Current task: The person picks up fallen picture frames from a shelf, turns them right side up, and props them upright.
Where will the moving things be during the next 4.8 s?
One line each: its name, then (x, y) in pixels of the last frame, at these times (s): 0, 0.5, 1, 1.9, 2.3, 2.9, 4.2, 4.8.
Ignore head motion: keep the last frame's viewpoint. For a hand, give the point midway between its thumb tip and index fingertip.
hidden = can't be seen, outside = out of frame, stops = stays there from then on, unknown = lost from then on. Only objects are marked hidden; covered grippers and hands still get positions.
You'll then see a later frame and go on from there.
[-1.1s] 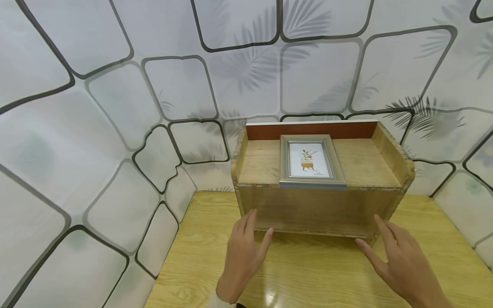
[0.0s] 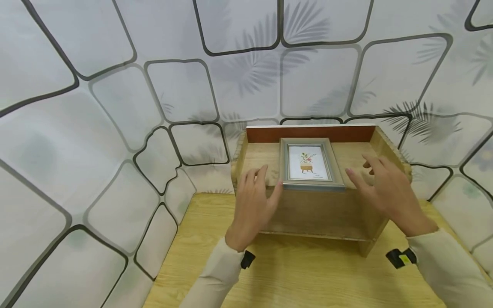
gray picture frame with plant print: (308, 163) (308, 163) (308, 162) (310, 159) (313, 154) (318, 143) (324, 128) (324, 128)
left hand: (275, 174) (282, 168) (284, 170) (287, 166) (286, 162) (290, 145) (295, 135) (293, 134)
right hand: (354, 164) (336, 162) (330, 169) (329, 162) (332, 154) (338, 143) (349, 134) (350, 136)

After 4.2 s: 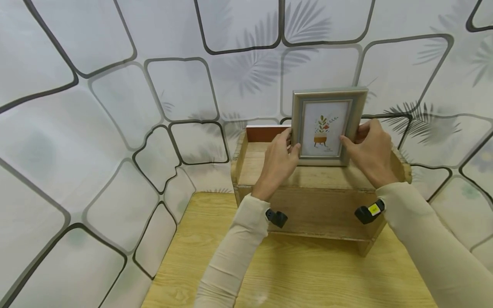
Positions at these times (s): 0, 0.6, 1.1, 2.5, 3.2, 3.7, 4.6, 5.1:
left hand: (296, 135) (294, 134) (295, 134) (297, 140) (301, 145) (305, 147) (301, 153) (307, 158)
right hand: (349, 134) (350, 136) (360, 101) (307, 101) (309, 104) (311, 105) (316, 103) (320, 103)

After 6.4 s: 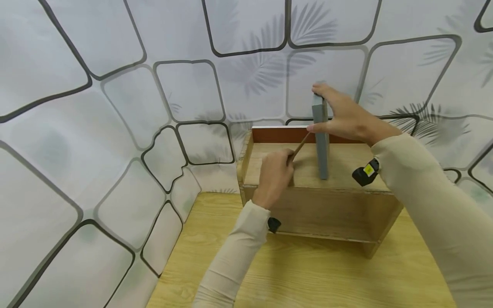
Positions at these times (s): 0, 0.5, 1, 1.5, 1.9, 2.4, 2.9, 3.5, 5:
left hand: (293, 157) (288, 158) (288, 159) (301, 159) (319, 156) (316, 156) (313, 154) (306, 152) (299, 144)
right hand: (309, 106) (296, 109) (293, 110) (308, 84) (312, 78) (304, 88) (312, 90) (321, 90) (342, 88)

